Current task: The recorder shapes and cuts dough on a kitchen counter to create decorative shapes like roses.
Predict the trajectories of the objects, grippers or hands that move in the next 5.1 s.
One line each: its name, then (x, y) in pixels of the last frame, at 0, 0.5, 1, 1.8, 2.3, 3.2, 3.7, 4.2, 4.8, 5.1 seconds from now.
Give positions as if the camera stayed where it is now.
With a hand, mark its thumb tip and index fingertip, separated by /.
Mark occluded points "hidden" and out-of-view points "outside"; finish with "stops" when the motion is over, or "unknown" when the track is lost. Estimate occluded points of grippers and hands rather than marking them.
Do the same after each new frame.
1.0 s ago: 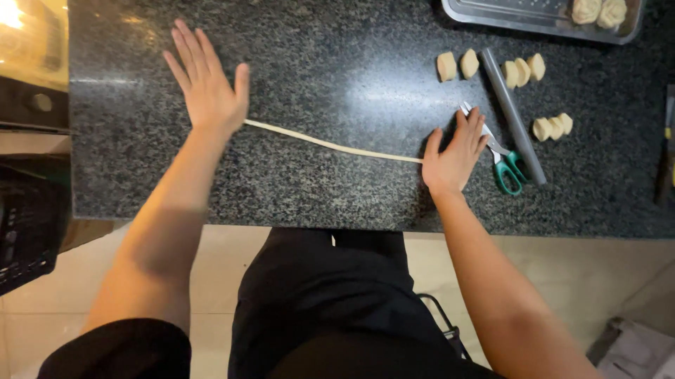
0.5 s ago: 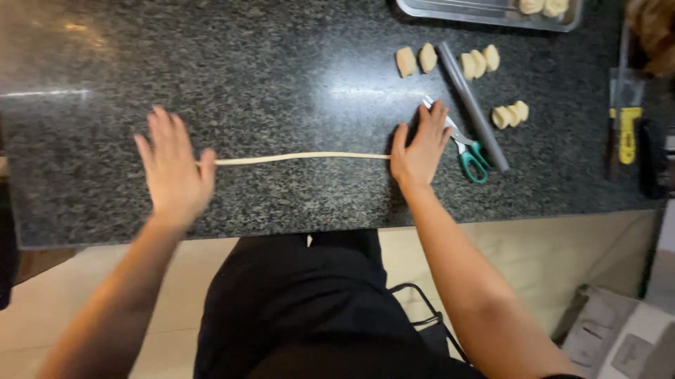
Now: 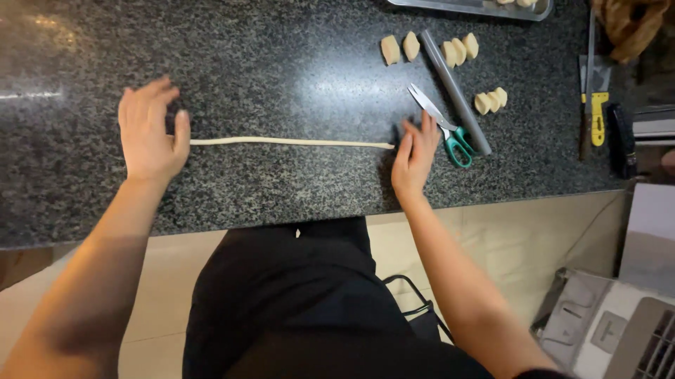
long thin dough strand: (283, 141) (287, 142) (316, 133) (310, 131) (303, 129) (322, 125) (286, 130) (300, 127) (300, 123) (300, 129)
left hand: (183, 116)/(174, 92) (190, 140)/(181, 137) (199, 122)/(195, 123) (217, 126)/(212, 120) (211, 129)/(205, 122) (206, 124)/(199, 121) stops
right hand: (407, 135)/(404, 124) (392, 155)/(396, 151) (439, 135)/(444, 135) (434, 140)/(444, 126) (231, 84)/(238, 47) (251, 85)/(269, 41) (282, 117)/(294, 74) (304, 106)/(324, 64) (331, 77)/(354, 42) (329, 123)/(342, 83)

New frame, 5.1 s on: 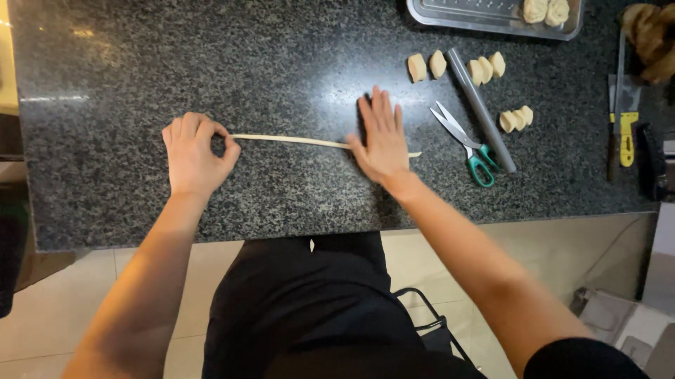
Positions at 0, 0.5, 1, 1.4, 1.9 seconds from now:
long thin dough strand: (320, 142) (325, 142) (333, 143) (339, 143) (355, 133)
right hand: (348, 137)/(363, 98) (405, 127)/(413, 105) (434, 149)/(440, 149) (447, 161)/(451, 164) (498, 134)/(498, 132)

